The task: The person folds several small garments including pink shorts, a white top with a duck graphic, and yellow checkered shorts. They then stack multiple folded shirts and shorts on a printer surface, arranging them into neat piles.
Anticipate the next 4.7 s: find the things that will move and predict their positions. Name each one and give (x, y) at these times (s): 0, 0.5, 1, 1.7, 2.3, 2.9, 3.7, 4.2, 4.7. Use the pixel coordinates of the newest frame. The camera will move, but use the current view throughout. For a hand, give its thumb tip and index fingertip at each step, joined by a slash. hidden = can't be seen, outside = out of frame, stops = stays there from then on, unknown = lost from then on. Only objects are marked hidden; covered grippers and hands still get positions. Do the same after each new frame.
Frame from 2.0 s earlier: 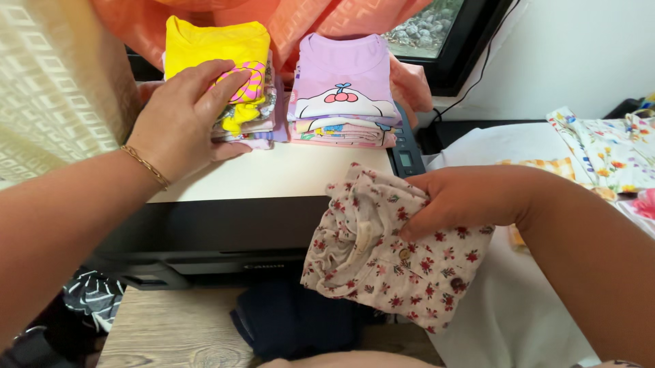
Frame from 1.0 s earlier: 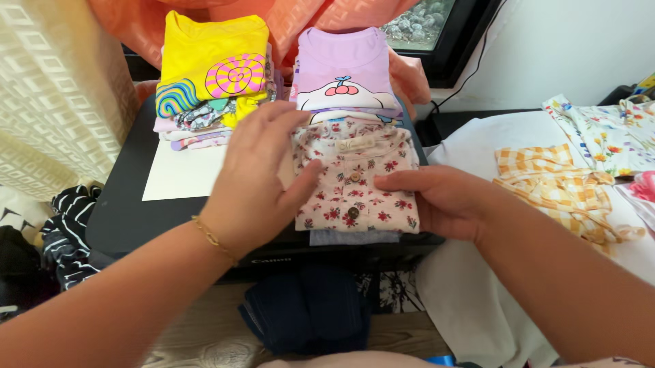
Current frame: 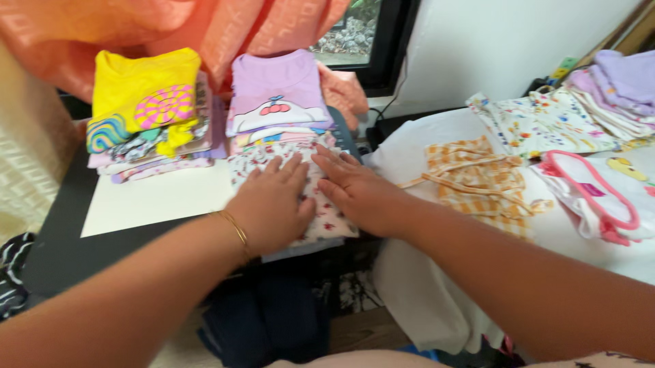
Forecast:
white duck top with pink trim: (609, 194) (609, 194) (594, 235) (603, 225) (410, 193) (167, 87) (178, 92) (196, 98) (176, 94)
left hand: (312, 202)/(303, 163) (495, 160)/(483, 172) (574, 194)/(548, 201) (618, 203)/(603, 197) (368, 95)/(392, 115) (95, 42)/(144, 60) (152, 68)/(154, 96) (182, 71)/(131, 44) (224, 92)/(215, 58)
right hand: (321, 186)/(313, 155) (602, 147)/(605, 138) (617, 212)/(608, 219) (625, 203)/(602, 189) (446, 141)/(412, 155) (196, 67)/(179, 80) (205, 78)/(224, 88) (236, 93)/(235, 101) (298, 74)/(295, 83)

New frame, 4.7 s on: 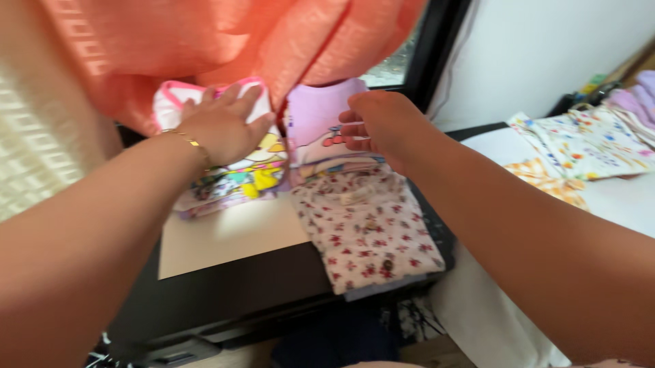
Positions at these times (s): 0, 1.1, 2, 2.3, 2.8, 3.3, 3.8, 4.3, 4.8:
white multicolored floral garment with brown layer: (583, 143) (583, 143) (583, 143) (583, 143) (583, 143) (583, 143) (539, 158) (568, 163) (593, 207)
clothes stack topped by a lavender crown-print shirt: (637, 104) (637, 104) (629, 137) (640, 137) (641, 138) (646, 138) outside outside outside
left hand: (271, 119)/(256, 84) (613, 138)/(608, 147) (583, 167)/(565, 172) (581, 166)/(566, 172) (603, 164)/(577, 169) (601, 170)/(578, 161) (547, 192)/(554, 175) (579, 185)/(566, 176) outside/(619, 186)
right hand: (352, 100)/(344, 108) outside outside outside/(654, 136) outside outside (633, 126)/(640, 113) (654, 151)/(607, 186) (606, 183)/(570, 192)

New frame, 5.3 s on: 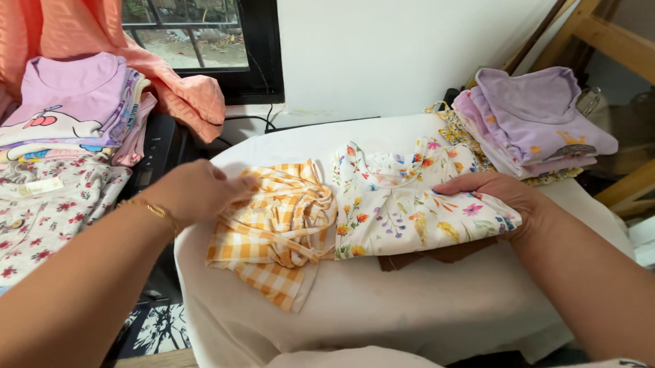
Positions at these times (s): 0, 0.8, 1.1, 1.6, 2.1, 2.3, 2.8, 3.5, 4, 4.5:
yellow checkered garment with ties: (274, 227) (323, 116) (400, 118) (414, 208) (413, 207) (418, 205) (421, 204) (186, 166) (77, 185) (115, 192)
white multicolored floral garment with brown layer: (414, 202) (420, 218) (420, 218) (420, 218) (411, 243) (415, 246) (419, 249) (181, 227) (72, 234) (117, 239)
left hand: (254, 182)/(218, 182) (301, 89)/(317, 82) (354, 87)/(367, 91) (385, 208)/(361, 208) (389, 189)/(357, 205) (400, 198)/(378, 207) (393, 193)/(392, 199) (128, 143)/(184, 142) (22, 175)/(68, 176) (51, 176)/(47, 178)
right hand: (440, 189)/(412, 202) (394, 168)/(368, 203) (438, 92)/(403, 90) (421, 183)/(423, 175) (447, 178)/(468, 198) (434, 188)/(434, 199) (451, 184)/(423, 182) (243, 149)/(223, 150) (115, 168)/(118, 166) (143, 152)/(170, 125)

